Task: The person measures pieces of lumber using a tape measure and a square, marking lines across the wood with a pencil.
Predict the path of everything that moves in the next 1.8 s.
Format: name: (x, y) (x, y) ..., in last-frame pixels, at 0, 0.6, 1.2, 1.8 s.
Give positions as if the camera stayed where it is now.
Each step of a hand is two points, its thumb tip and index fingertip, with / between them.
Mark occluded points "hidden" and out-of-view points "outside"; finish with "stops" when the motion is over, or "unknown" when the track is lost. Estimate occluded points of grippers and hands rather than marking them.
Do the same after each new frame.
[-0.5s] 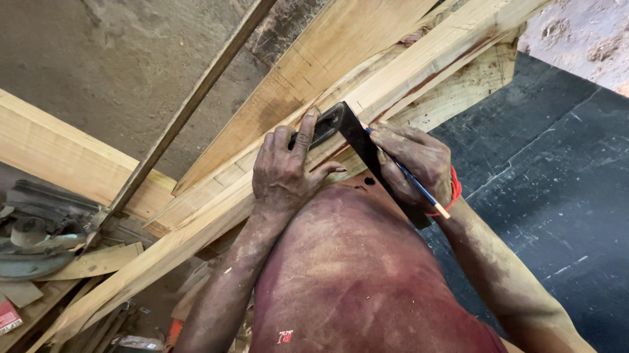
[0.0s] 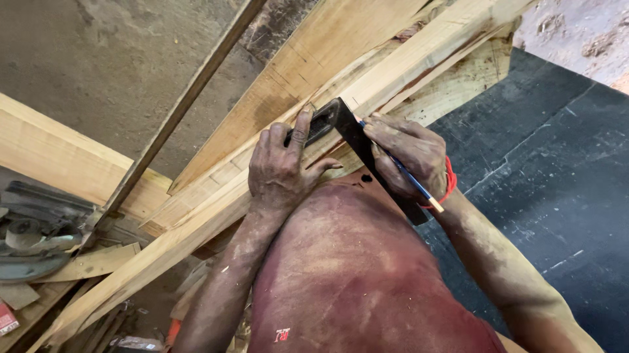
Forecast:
blue pencil: (402, 168) (415, 181) (396, 165) (414, 175)
right hand: (382, 146)/(370, 129) (390, 154)/(379, 141) (372, 143)/(364, 126) (388, 154)/(383, 142)

